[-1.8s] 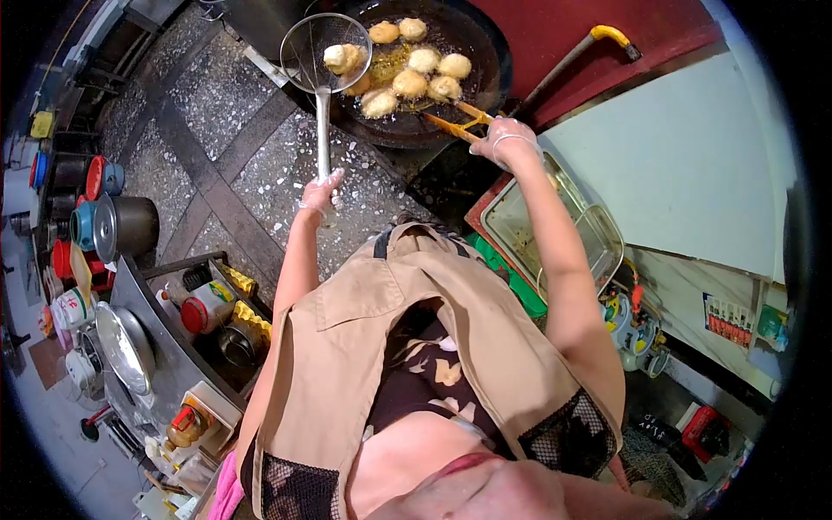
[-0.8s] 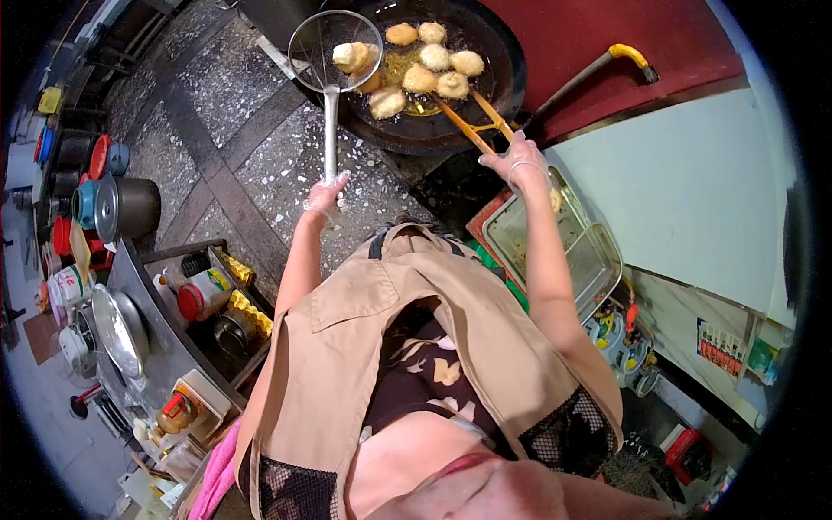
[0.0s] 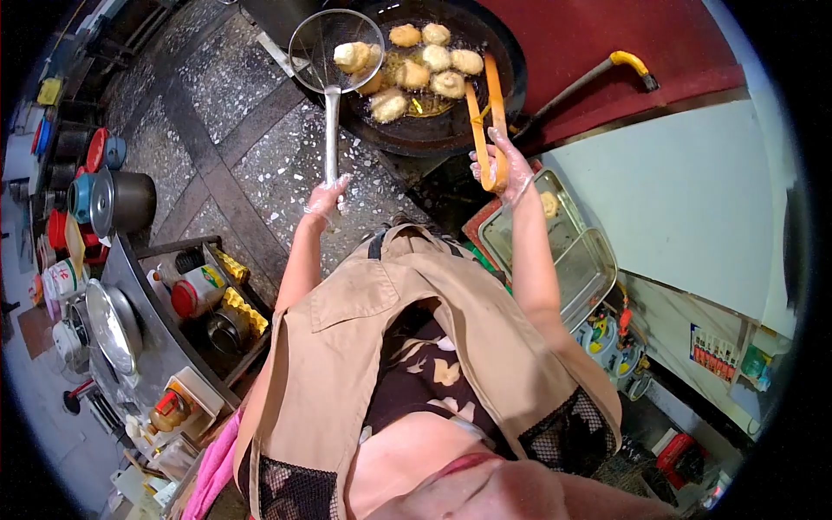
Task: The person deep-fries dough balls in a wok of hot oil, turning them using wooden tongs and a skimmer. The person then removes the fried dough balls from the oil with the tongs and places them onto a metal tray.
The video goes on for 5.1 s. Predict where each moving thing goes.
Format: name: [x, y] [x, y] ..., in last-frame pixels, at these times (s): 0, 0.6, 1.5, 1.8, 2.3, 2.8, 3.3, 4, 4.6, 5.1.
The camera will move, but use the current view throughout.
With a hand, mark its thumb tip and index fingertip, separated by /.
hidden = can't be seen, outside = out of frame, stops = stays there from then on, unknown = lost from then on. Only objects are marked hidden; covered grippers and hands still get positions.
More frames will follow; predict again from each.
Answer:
metal mesh skimmer: [334, 77] [338, 85] [387, 104] [421, 101] [413, 103] [412, 97] [394, 92] [401, 96] stops
wooden tongs: [487, 121] [462, 128] [442, 153] [456, 156] [543, 256] [550, 252] [536, 252] stops
fried dough ball: [352, 56] [358, 63] [404, 87] [426, 80] [558, 190] [567, 218] [560, 227] stops
left hand: [348, 179]/[343, 193] [343, 183]/[342, 201] [360, 218]/[352, 231] [373, 219]/[364, 227] [371, 202]/[360, 214] [377, 201]/[367, 214] [371, 203]/[362, 216] [371, 206]/[362, 218] stops
right hand: [495, 131]/[480, 142] [467, 149]/[457, 157] [437, 187]/[440, 178] [446, 193]/[448, 183] [528, 281]/[521, 276] [548, 252]/[538, 251] [524, 266]/[515, 262] [524, 261]/[515, 258] [518, 261]/[510, 258] [525, 261]/[517, 258]

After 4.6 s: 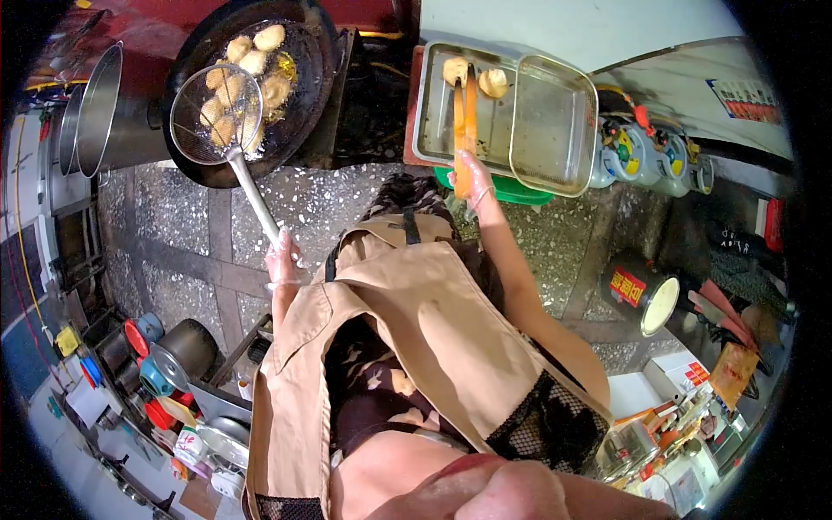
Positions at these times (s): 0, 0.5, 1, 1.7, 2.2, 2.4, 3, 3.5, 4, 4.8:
metal mesh skimmer: [227, 138] [227, 142] [232, 142] [229, 157] [220, 162] [219, 161] [220, 159] [220, 156] [221, 155] [199, 171]
wooden tongs: [465, 127] [471, 123] [472, 122] [463, 114] [457, 106] [456, 103] [456, 107] [460, 117] [450, 95] [317, 125]
fried dough ball: [455, 71] [455, 71] [455, 72] [448, 71] [442, 70] [440, 69] [437, 72] [441, 65] [442, 57] [254, 112]
left hand: [285, 230]/[291, 244] [285, 232]/[292, 247] [287, 230]/[293, 245] [289, 237]/[296, 251] [275, 238]/[294, 245] [268, 238]/[292, 244] [271, 238]/[293, 243] [268, 237]/[289, 242] [268, 238]/[290, 244] [271, 231]/[276, 244]
right hand: [465, 153]/[458, 155] [472, 147]/[464, 149] [473, 141]/[466, 143] [460, 137]/[456, 140] [461, 131]/[453, 133] [461, 129]/[452, 131] [460, 136]/[450, 139] [460, 143]/[454, 147] [452, 112]/[445, 117] [358, 153]/[357, 124]

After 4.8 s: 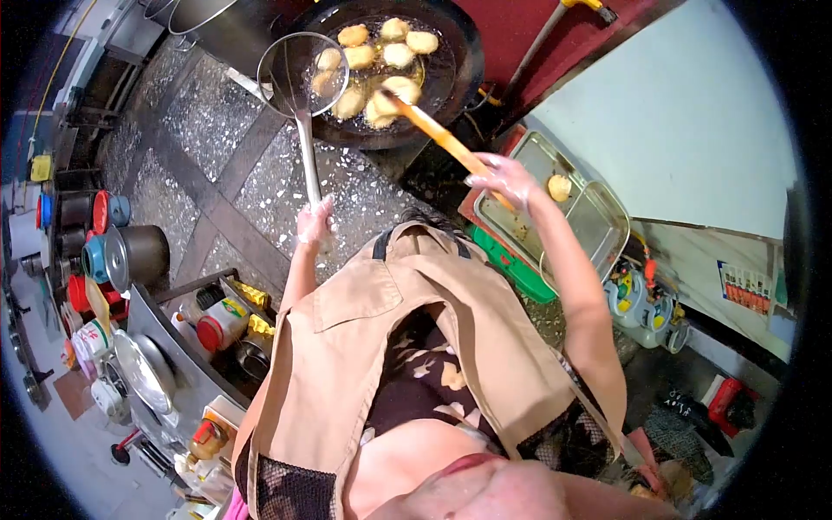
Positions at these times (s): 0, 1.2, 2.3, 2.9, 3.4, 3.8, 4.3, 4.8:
metal mesh skimmer: [303, 101] [314, 101] [302, 91] [337, 107] [344, 111] [334, 93] [334, 107] [331, 109]
wooden tongs: [446, 140] [398, 126] [400, 130] [403, 137] [418, 133] [410, 134] [411, 131] [451, 100]
fried dough ball: [399, 92] [363, 121] [365, 125] [365, 126] [366, 119] [367, 119] [371, 121] [374, 121]
left hand: [331, 197]/[327, 212] [325, 205]/[316, 213] [306, 194]/[297, 205] [310, 191]/[309, 215] [301, 178]/[303, 202] [303, 171]/[308, 186] [303, 176]/[298, 194] [303, 179]/[297, 199]
right hand: [469, 184]/[472, 161] [418, 151]/[430, 134] [428, 155]/[439, 140] [429, 161]/[441, 142] [444, 164]/[459, 141] [437, 158]/[448, 138] [443, 159]/[453, 135] [475, 141]/[488, 108]

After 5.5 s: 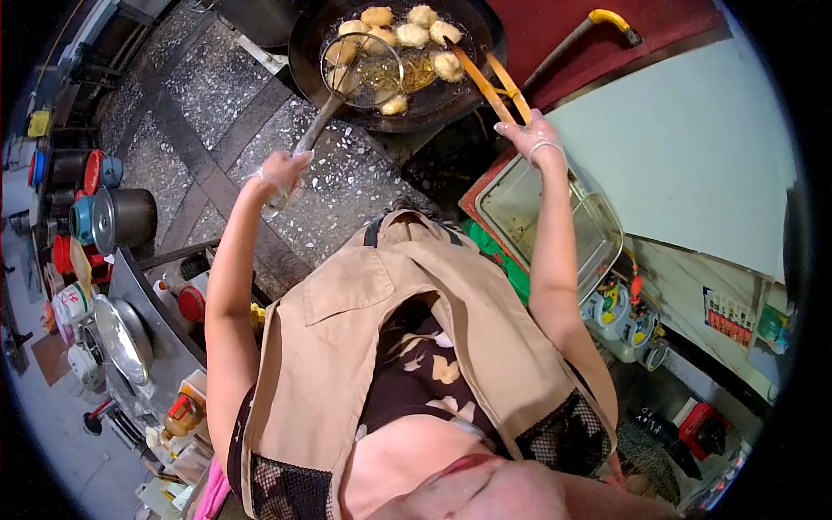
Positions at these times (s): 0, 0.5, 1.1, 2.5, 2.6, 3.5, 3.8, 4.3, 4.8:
metal mesh skimmer: [350, 84] [349, 85] [348, 87] [346, 82] [337, 76] [327, 65] [322, 65] [306, 69] [308, 72]
wooden tongs: [494, 88] [496, 80] [467, 114] [433, 110] [432, 109] [412, 116] [405, 116] [390, 117] [386, 116]
fried dough ball: [393, 103] [393, 103] [393, 103] [389, 101] [389, 100] [374, 102] [370, 105] [360, 103] [356, 106]
left hand: [312, 154]/[298, 176] [311, 156]/[301, 175] [312, 157]/[302, 176] [317, 171]/[307, 186] [322, 176]/[313, 188] [328, 157]/[328, 178] [326, 161]/[328, 180] [300, 159]/[308, 184] [296, 163]/[300, 186]
right hand: [501, 126]/[530, 119] [493, 114]/[497, 123] [471, 150]/[485, 139] [464, 135]/[470, 107] [461, 134]/[468, 109] [432, 146]/[447, 131] [430, 148]/[445, 134] [407, 151]/[427, 138] [405, 147]/[427, 136]

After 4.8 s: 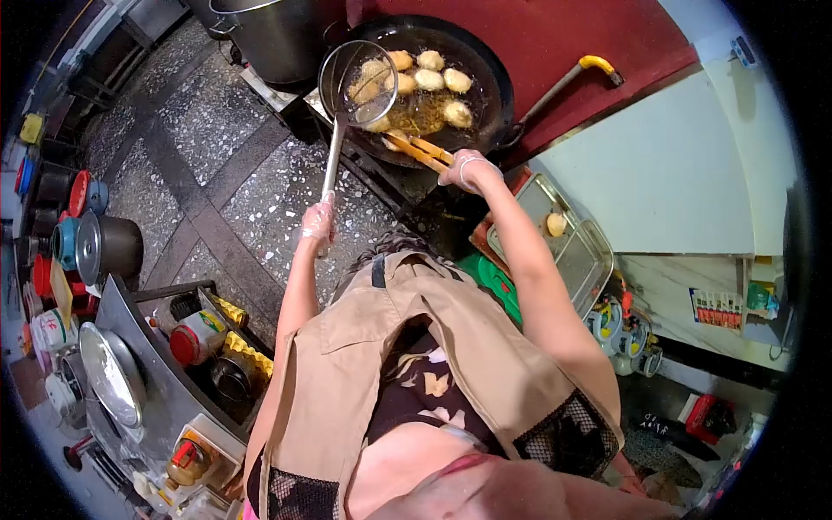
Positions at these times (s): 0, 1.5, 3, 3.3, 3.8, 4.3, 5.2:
metal mesh skimmer: [350, 104] [389, 114] [391, 104] [389, 104] [388, 105] [385, 110] [387, 113]
wooden tongs: [424, 152] [448, 152] [458, 78] [464, 78] [445, 75] [460, 117] [449, 144]
fried dough ball: [395, 140] [412, 139] [401, 144] stops
fried dough ball: [430, 60] [430, 60] [430, 60] [426, 54] [415, 51] [408, 89] [407, 114]
left hand: [332, 193]/[332, 217] [341, 162]/[322, 195] [350, 162]/[332, 193] [347, 163]/[333, 195] [347, 165]/[332, 197] [345, 167]/[328, 198] [341, 166]/[326, 196]
right hand: [443, 181]/[458, 171] [471, 178]/[478, 162] [458, 90]/[462, 98] [464, 85]/[465, 96] [444, 77]/[441, 86] [475, 126]/[473, 137] [454, 149]/[454, 163]

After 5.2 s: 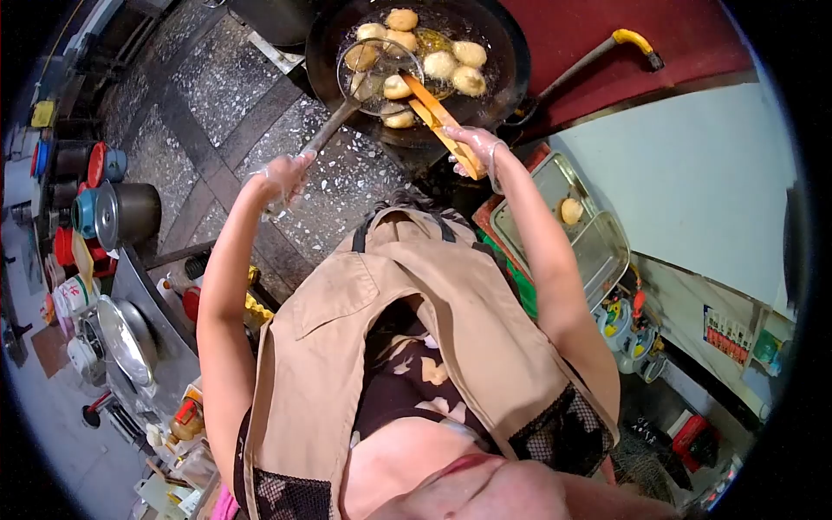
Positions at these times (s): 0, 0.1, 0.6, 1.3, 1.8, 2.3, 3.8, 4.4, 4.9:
metal mesh skimmer: [365, 91] [365, 92] [364, 91] [363, 93] [362, 92] [364, 91] [367, 89] [385, 92] [389, 92]
wooden tongs: [441, 123] [443, 126] [460, 122] [446, 119] [447, 111] [446, 118] [447, 95] [506, 155] [558, 222]
fried dough ball: [398, 87] [400, 89] [401, 88] [400, 88] [398, 89] [393, 85] [401, 50] [487, 76] [572, 188]
right hand: [444, 131]/[448, 144] [446, 131]/[450, 144] [481, 139]/[477, 154] [467, 129]/[461, 148] [469, 124]/[463, 141] [449, 124]/[455, 140] [459, 113]/[453, 122] [517, 180]/[495, 176] [554, 229]/[542, 229]

